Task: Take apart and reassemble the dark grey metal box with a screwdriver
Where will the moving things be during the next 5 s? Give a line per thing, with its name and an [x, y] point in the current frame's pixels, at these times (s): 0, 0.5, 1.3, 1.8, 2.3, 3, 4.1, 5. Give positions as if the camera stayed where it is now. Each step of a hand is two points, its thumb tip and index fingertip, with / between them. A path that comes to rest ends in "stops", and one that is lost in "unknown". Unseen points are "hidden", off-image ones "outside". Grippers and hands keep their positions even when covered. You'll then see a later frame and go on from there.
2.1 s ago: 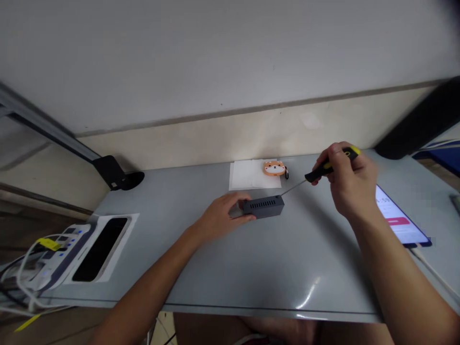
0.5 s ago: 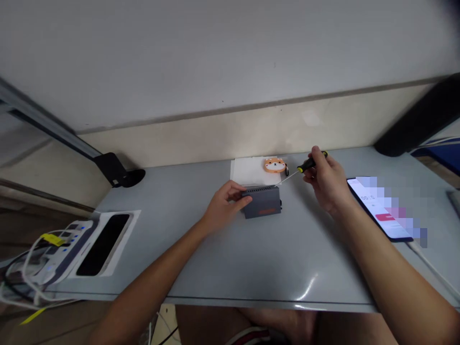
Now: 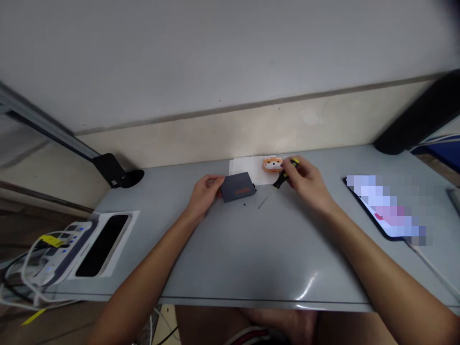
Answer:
dark grey metal box: [238, 187] [236, 188] [257, 209] [259, 204] [258, 201] [258, 200] [258, 201] [260, 209]
black and yellow screwdriver: [282, 177] [277, 175] [292, 169] [299, 164] [295, 167] [278, 175] [284, 170] [288, 165]
left hand: [227, 176]/[223, 182] [226, 177]/[221, 182] [245, 199]/[245, 202] [252, 223]/[252, 195] [243, 194]/[248, 202] [239, 202]/[241, 198] [241, 200]/[242, 197] [241, 204]/[250, 198]
right hand: [280, 158]/[282, 171] [277, 161]/[276, 170] [295, 149]/[295, 160] [308, 141]/[304, 156] [310, 145]/[300, 158] [285, 159]/[281, 168] [294, 153]/[288, 162] [302, 144]/[296, 159]

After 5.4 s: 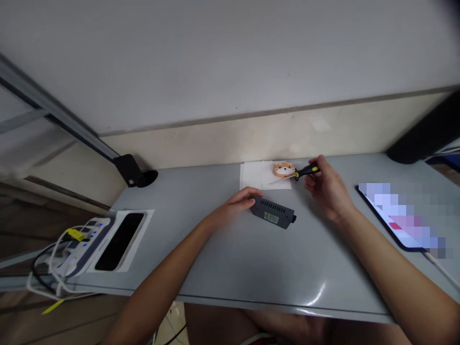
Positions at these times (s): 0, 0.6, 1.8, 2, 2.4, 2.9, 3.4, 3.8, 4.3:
dark grey metal box: [273, 213] [270, 201] [272, 204] [271, 203] [270, 204] stops
black and yellow screwdriver: [303, 172] [306, 172] [307, 178] [307, 180] [324, 174] [313, 190] [312, 205] [308, 209] [309, 210]
left hand: [255, 201]/[260, 199] [263, 208]/[256, 199] [265, 215]/[263, 201] [263, 211]/[261, 199] [260, 198]/[258, 187] [257, 198]/[259, 194] stops
right hand: [318, 154]/[308, 166] [318, 151]/[312, 168] [309, 161]/[308, 170] [311, 160]/[310, 172] [340, 147]/[329, 168] [320, 163]/[317, 180] [321, 185]/[315, 199] [314, 194]/[308, 204] [315, 194]/[311, 205]

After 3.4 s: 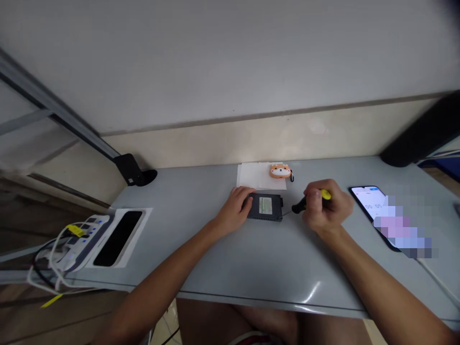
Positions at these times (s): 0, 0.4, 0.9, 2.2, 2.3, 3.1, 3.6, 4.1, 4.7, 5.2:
black and yellow screwdriver: [303, 204] [298, 209] [298, 209] [281, 211] [274, 213] [281, 211] [293, 198] [299, 192] [305, 187] [307, 185]
left hand: [250, 198]/[258, 195] [250, 199]/[258, 191] [250, 198]/[258, 192] [250, 199]/[259, 196] [250, 199]/[259, 196] [251, 198]/[259, 197] [259, 210]/[259, 210] [244, 182]/[244, 184] [244, 185]/[248, 182] [254, 222]/[264, 203]
right hand: [310, 185]/[306, 199] [304, 193]/[299, 204] [304, 194]/[301, 204] [282, 199]/[279, 206] [277, 203]/[273, 209] [287, 203]/[281, 208] [307, 185]/[298, 191] [312, 177]/[304, 184] [319, 172]/[310, 179] [322, 171]/[313, 178]

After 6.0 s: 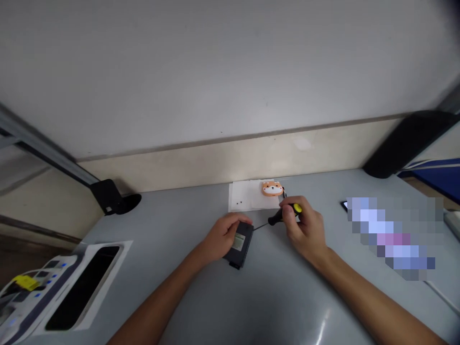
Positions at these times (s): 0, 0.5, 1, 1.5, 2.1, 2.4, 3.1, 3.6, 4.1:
black and yellow screwdriver: [277, 218] [279, 218] [280, 218] [280, 225] [269, 240] [269, 239] [270, 240] [268, 241] [279, 230]
right hand: [285, 204]/[282, 210] [286, 205]/[282, 211] [287, 204]/[283, 211] [286, 207]/[283, 217] [273, 223]/[270, 232] [274, 222]/[271, 231] [276, 223]/[273, 233] [276, 224]/[272, 233] [289, 210]/[283, 219]

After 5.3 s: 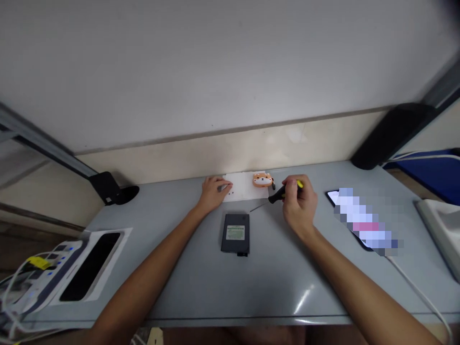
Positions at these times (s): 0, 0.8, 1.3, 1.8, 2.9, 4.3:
dark grey metal box: [236, 234] [236, 234] [252, 227] [253, 233] [249, 223] [246, 222]
black and yellow screwdriver: [279, 195] [280, 192] [281, 202] [287, 199] [274, 206] [275, 198]
dark grey metal box cover: hidden hidden hidden hidden [251, 223] [270, 218]
left hand: [230, 186]/[232, 186] [230, 205]/[236, 203] [252, 248]/[253, 212] [251, 251]/[245, 225] [248, 241]/[254, 213] [244, 237]/[253, 210]
right hand: [288, 177]/[283, 186] [289, 177]/[285, 186] [286, 185]/[285, 195] [297, 181]/[295, 194] [272, 189]/[273, 200] [275, 182]/[277, 191]

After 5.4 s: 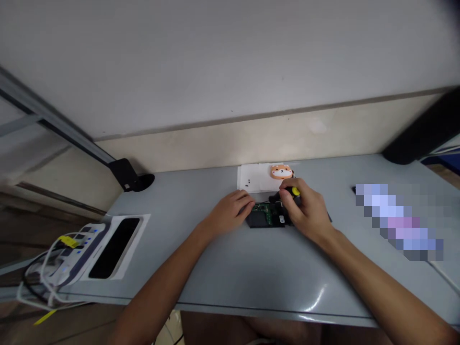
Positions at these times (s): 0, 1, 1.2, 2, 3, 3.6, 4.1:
black and yellow screwdriver: [280, 196] [263, 184] [264, 178] [269, 178] stops
right hand: [280, 191]/[280, 193] [262, 165]/[260, 174] [268, 161]/[261, 160] [288, 151]/[266, 170] [274, 159]/[262, 166] [275, 158]/[268, 169] [273, 160]/[271, 170]

